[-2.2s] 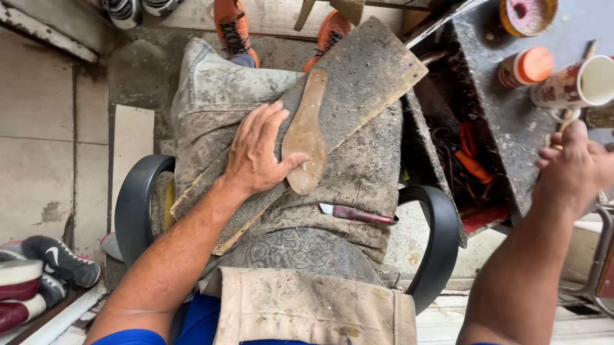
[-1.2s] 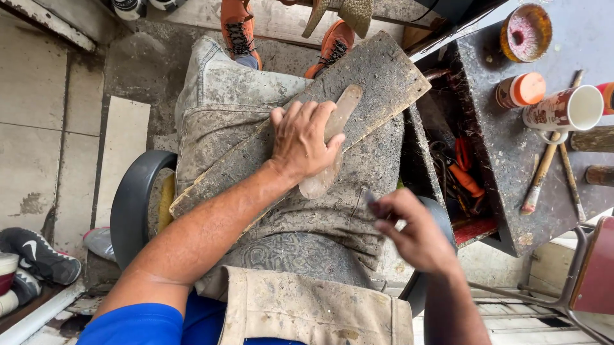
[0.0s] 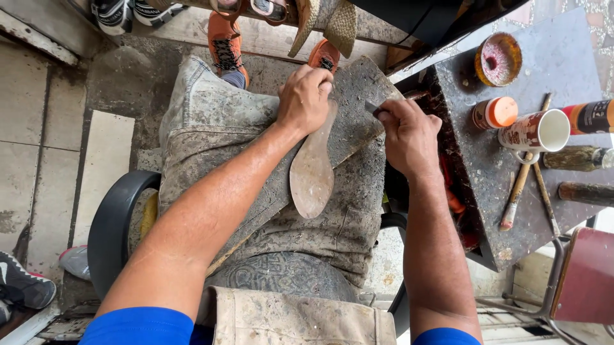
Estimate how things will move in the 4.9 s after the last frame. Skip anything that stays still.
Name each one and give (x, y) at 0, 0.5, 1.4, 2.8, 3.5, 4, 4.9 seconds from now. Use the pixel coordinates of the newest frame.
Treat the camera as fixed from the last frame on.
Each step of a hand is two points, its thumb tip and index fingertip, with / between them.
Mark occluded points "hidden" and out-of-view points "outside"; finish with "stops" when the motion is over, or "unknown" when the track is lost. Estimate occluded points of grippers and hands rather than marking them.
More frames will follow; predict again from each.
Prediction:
knife with dark red handle: (378, 111) (351, 107) (345, 109) (333, 133) (333, 134) (328, 149) (336, 129)
left hand: (326, 86)/(329, 84) (327, 151)/(320, 75) (326, 162)/(320, 78) (322, 165)/(322, 84) (318, 177)/(322, 93) stops
right hand: (383, 113)/(378, 113) (345, 108)/(353, 104) (347, 101)/(352, 109) (345, 125)/(348, 137) (344, 123)/(345, 135) (336, 141)/(338, 152) (341, 118)/(346, 129)

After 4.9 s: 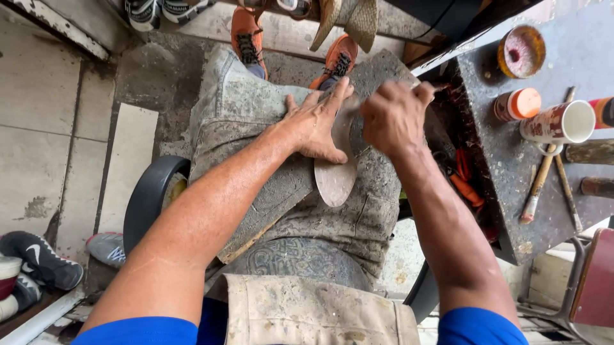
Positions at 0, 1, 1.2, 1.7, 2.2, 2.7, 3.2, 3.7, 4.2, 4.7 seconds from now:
tan shoe insole: (339, 149) (336, 150) (338, 148) (337, 150) (337, 151) (335, 150) (340, 135) (350, 122) (352, 121) (351, 117)
knife with dark red handle: (361, 115) (354, 147) (357, 139) (360, 105) (358, 110) (351, 134) (417, 156) (415, 151) (409, 162) (379, 111)
left hand: (342, 162)/(345, 77) (340, 164)/(345, 77) (341, 163)/(345, 78) (341, 164)/(344, 78) (341, 164)/(344, 78) (341, 165)/(345, 79) (338, 154)/(363, 70) (357, 115)/(374, 111) (325, 111)/(323, 127) (347, 152)/(354, 88)
right hand: (365, 105)/(370, 116) (360, 137)/(366, 146) (365, 130)/(368, 141) (372, 97)/(376, 110) (366, 102)/(371, 113) (360, 125)/(368, 134) (406, 155)/(410, 154) (413, 153)/(416, 146) (409, 165)/(405, 155) (379, 116)/(379, 109)

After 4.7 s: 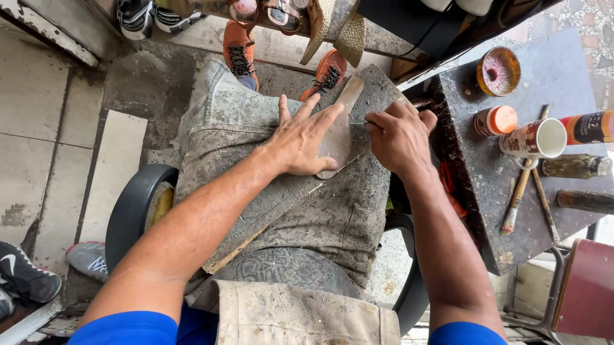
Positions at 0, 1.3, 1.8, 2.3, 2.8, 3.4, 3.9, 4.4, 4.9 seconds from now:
knife with dark red handle: (366, 124) (356, 140) (354, 137) (350, 138) (353, 128) (354, 144) (355, 153) (355, 110) (358, 143)
left hand: (335, 163)/(342, 102) (335, 172)/(331, 92) (336, 173)/(331, 93) (335, 172)/(329, 91) (335, 174)/(328, 93) (336, 175)/(330, 95) (331, 173)/(329, 92) (341, 172)/(339, 97) (340, 175)/(339, 108)
right hand: (366, 129)/(367, 122) (359, 132)/(367, 142) (357, 128)/(366, 139) (355, 131)/(360, 141) (355, 119)/(361, 128) (361, 138)/(365, 146) (369, 145)/(365, 158) (365, 103)/(360, 111) (372, 136)/(365, 146)

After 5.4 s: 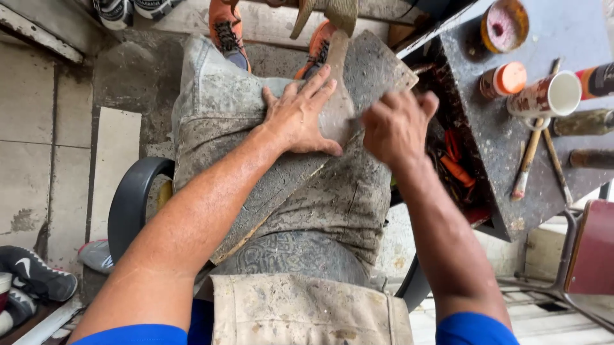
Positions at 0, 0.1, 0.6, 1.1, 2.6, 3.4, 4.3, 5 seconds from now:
knife with dark red handle: (358, 121) (353, 135) (357, 111) (356, 101) (356, 132) (357, 127) (359, 95) (355, 131)
right hand: (376, 112)/(371, 126) (367, 128)/(361, 138) (377, 104)/(372, 117) (368, 92)/(362, 97) (377, 126)/(370, 140) (370, 122)/(370, 130) (370, 87)/(367, 98) (360, 125)/(368, 133)

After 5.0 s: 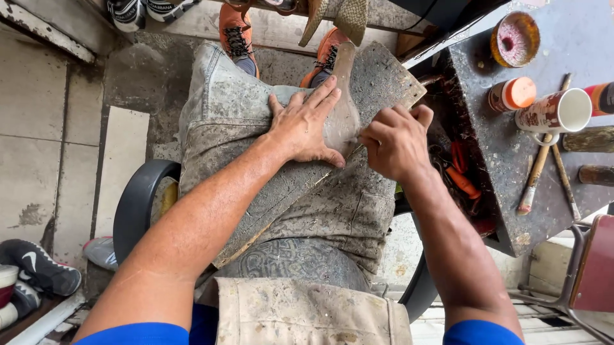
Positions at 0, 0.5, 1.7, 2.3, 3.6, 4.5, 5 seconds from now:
tan shoe insole: (342, 105) (329, 110) (323, 107) (323, 109) (313, 108) stops
knife with dark red handle: (358, 140) (365, 132) (363, 143) (361, 146) (360, 140) (353, 124) (357, 124)
left hand: (351, 168)/(337, 92) (355, 161)/(319, 94) (343, 157)/(346, 117) (347, 160)/(345, 119) (348, 155)/(336, 113) (348, 160)/(328, 77) (348, 160)/(329, 80)
right hand: (363, 134)/(370, 143) (366, 126)/(374, 130) (369, 133)/(375, 146) (369, 139)/(375, 148) (371, 133)/(376, 144) (358, 121)/(367, 123) (364, 118)/(370, 126)

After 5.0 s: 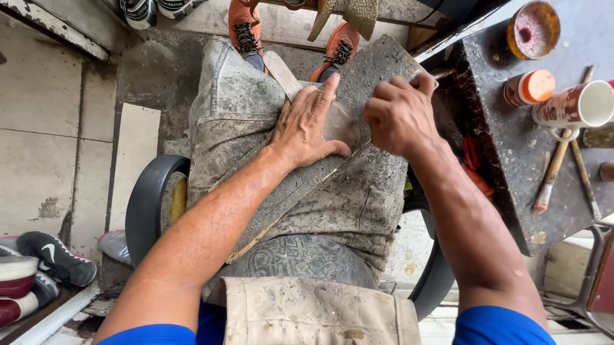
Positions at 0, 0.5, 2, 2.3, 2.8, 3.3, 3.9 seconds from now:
tan shoe insole: (315, 105) (300, 155) (304, 162) (310, 161) stops
knife with dark red handle: (362, 119) (403, 159) (394, 142) (369, 113) (361, 115) (358, 133) (356, 140)
left hand: (353, 155)/(333, 74) (329, 173)/(315, 131) (342, 156)/(338, 126) (342, 153)/(339, 119) stops
right hand: (370, 112)/(375, 121) (405, 160)/(402, 151) (403, 149)/(396, 141) (365, 117)/(371, 110) (363, 109)/(371, 115) (364, 126)/(371, 134) (362, 134)/(368, 147)

